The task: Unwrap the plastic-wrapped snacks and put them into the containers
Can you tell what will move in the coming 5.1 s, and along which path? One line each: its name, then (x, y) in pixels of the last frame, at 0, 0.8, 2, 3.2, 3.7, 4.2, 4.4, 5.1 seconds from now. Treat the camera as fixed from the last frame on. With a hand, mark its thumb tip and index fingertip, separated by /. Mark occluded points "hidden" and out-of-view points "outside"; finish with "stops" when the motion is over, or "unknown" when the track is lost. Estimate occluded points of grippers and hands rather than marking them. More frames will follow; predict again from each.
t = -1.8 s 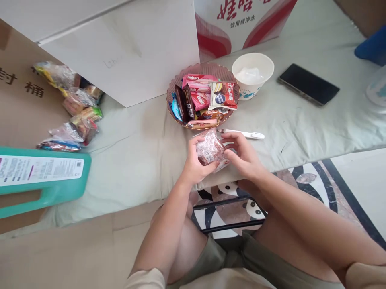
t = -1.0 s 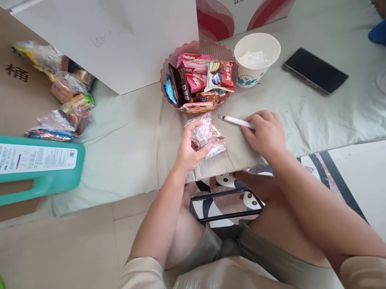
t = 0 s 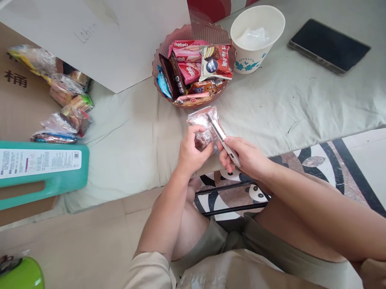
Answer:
white utility knife: (223, 138) (225, 136) (266, 104) stops
clear plastic wrap: (203, 126) (156, 129) (201, 138) (209, 135) (210, 135) (198, 137) (201, 136) (204, 140)
brown and white snack packets: (203, 130) (157, 128) (205, 137) (211, 133) (213, 133) (206, 135) (205, 135) (210, 137)
left hand: (210, 144)/(204, 134) (156, 134)/(142, 131) (171, 134)/(170, 133) (176, 138)/(168, 133) (175, 138)/(168, 132) (175, 137)/(174, 132) (184, 139)/(181, 128) (177, 157)/(172, 158)
right hand: (218, 139)/(217, 151) (226, 144)/(231, 153) (241, 137)/(234, 144) unknown

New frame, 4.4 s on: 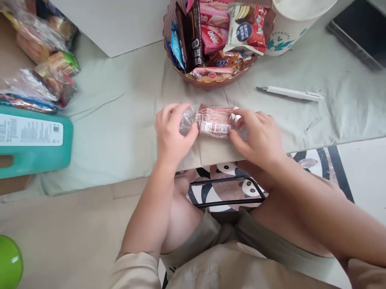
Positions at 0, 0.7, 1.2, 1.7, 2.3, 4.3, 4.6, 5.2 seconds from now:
clear plastic wrap: (212, 121) (220, 125) (227, 138) (223, 145) (217, 159) (227, 140) (223, 149) (218, 149)
brown and white snack packets: (216, 121) (223, 123) (226, 128) (229, 129) (225, 139) (208, 16) stops
left hand: (192, 123)/(191, 109) (187, 140)/(181, 141) (213, 153)/(209, 137) (203, 117)/(205, 126) (212, 129)/(204, 131) (205, 119)/(196, 125) (205, 121)/(189, 127) (200, 122)/(181, 125)
right hand: (232, 127)/(228, 116) (250, 145)/(234, 143) (240, 160)/(238, 159) (224, 165)/(220, 160) (221, 161)/(216, 128) outside (275, 89)/(279, 69) (242, 151)/(243, 110)

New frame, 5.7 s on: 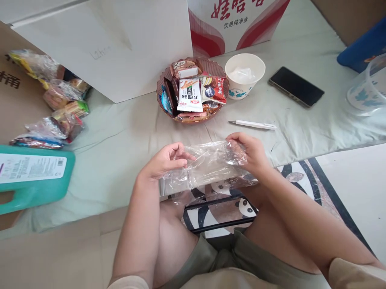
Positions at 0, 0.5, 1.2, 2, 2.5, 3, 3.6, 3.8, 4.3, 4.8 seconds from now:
clear plastic wrap: (205, 167) (202, 161) (211, 152) (213, 145) (201, 150) (196, 150) (211, 160) (214, 156) (212, 148) (208, 154)
left hand: (191, 163)/(180, 158) (169, 137)/(161, 140) (182, 143)/(180, 144) (184, 141)/(180, 139) (174, 139)/(171, 132) (165, 136)/(157, 143) (166, 146)/(167, 148) (164, 138)/(169, 142) (175, 149)/(172, 136) (177, 153)/(173, 134)
right hand: (228, 143)/(225, 145) (236, 135)/(235, 142) (247, 124)/(243, 136) (256, 132)/(253, 131) (239, 145)/(237, 151) (224, 159)/(223, 151) (257, 134)/(259, 135) (264, 125)/(256, 136) (246, 131)/(248, 123) (248, 142)/(249, 130)

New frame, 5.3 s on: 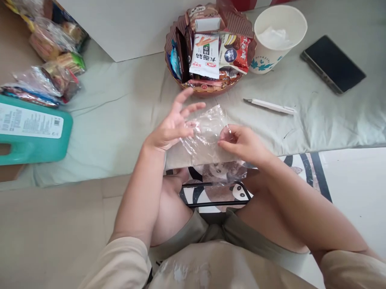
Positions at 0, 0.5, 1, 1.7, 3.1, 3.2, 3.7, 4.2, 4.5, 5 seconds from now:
clear plastic wrap: (210, 142) (230, 119) (221, 143) (221, 138) (222, 123) (221, 122) (220, 130) (222, 122) (220, 117) (222, 122)
left hand: (196, 131)/(200, 101) (219, 126)/(217, 125) (207, 119)/(208, 118) (202, 124)/(204, 124) (211, 123)/(207, 120) (210, 123)/(207, 118) (201, 116)/(198, 125) (206, 124)/(200, 112) (204, 118)/(202, 117) (211, 113)/(205, 104)
right hand: (216, 145)/(221, 141) (237, 122)/(247, 128) (234, 125)/(239, 129) (244, 116)/(239, 114) (232, 126)/(236, 128) (234, 125)/(235, 125) (243, 120)/(240, 129) (227, 128)/(235, 128) (233, 121)/(227, 121) (230, 121)/(229, 124)

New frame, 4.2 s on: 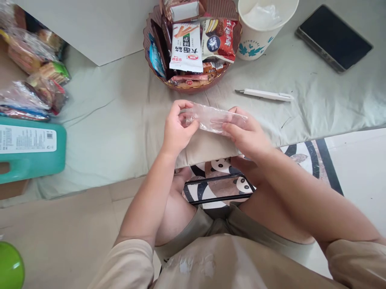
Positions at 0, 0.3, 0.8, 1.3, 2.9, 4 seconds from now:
clear plastic wrap: (212, 119) (210, 114) (212, 119) (211, 126) outside hidden
left hand: (197, 122)/(189, 111) (193, 116)/(191, 116) (198, 111)/(194, 101) (196, 110)/(206, 100) outside (248, 48)/(249, 46)
right hand: (218, 124)/(226, 123) (223, 116)/(217, 117) (220, 117)/(220, 120) (217, 124)/(204, 118) (272, 84)/(271, 90) (268, 79)/(264, 84)

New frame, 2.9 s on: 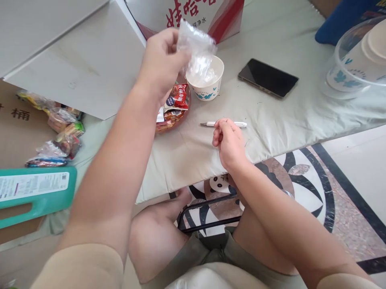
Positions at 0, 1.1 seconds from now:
left hand: (189, 65)/(190, 47) (204, 96)/(207, 93)

